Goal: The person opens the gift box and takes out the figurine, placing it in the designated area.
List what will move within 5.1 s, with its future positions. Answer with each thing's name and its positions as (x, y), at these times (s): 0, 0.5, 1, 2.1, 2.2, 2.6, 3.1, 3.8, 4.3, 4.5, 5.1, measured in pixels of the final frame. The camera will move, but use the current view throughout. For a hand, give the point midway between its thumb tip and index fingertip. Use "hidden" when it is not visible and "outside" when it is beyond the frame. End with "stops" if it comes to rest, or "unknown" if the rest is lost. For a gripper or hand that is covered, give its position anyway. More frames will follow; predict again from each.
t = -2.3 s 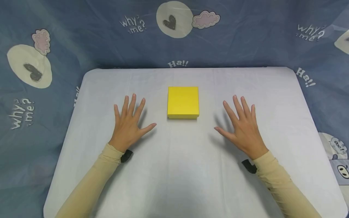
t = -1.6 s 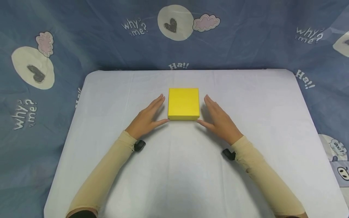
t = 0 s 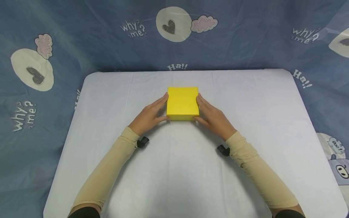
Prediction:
yellow gift box lid: (183, 101) (180, 98) (171, 97) (143, 100) (142, 101) (143, 106) stops
left hand: (164, 108) (160, 105) (150, 97) (123, 100) (123, 101) (124, 104) (125, 105) (126, 107) (125, 107) (126, 108) (133, 101)
right hand: (190, 108) (192, 104) (185, 97) (153, 101) (154, 102) (152, 99) (150, 99) (151, 98) (151, 99) (152, 100) (169, 105)

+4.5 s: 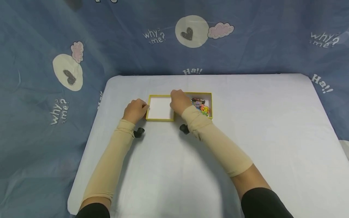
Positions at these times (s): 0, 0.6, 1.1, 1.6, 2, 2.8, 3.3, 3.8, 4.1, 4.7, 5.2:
left hand: (143, 108) (151, 102) (176, 106) (182, 106) (183, 105) unknown
right hand: (169, 101) (185, 106) (185, 108) (184, 109) stops

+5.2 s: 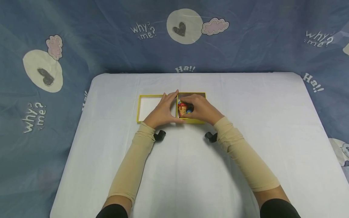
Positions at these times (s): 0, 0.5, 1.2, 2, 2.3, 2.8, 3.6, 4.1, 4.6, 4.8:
red ice cream cone figurine: (182, 108) (183, 108) (191, 105) (208, 103) (214, 103) (218, 107) stops
right hand: (175, 108) (175, 107) (183, 104) (202, 104) (207, 104) (212, 108) stops

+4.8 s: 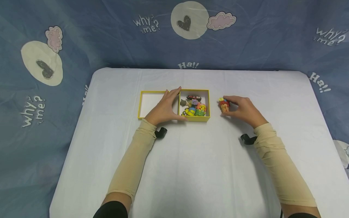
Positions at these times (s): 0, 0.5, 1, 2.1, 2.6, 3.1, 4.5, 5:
right hand: (217, 106) (216, 107) (216, 107) (217, 102) (206, 103) (197, 109) (193, 112) (194, 113)

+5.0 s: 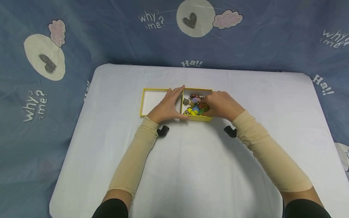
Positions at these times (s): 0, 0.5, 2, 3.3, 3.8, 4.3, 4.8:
green, yellow and pink bear figurine: (203, 108) (204, 107) (223, 102) (239, 104) stops
right hand: (197, 112) (197, 109) (215, 104) (232, 105) stops

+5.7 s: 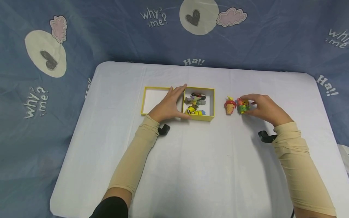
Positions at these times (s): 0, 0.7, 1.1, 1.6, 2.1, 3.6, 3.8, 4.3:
right hand: (236, 107) (236, 107) (236, 106) (235, 100) (227, 94) (191, 100) (189, 100) (186, 98)

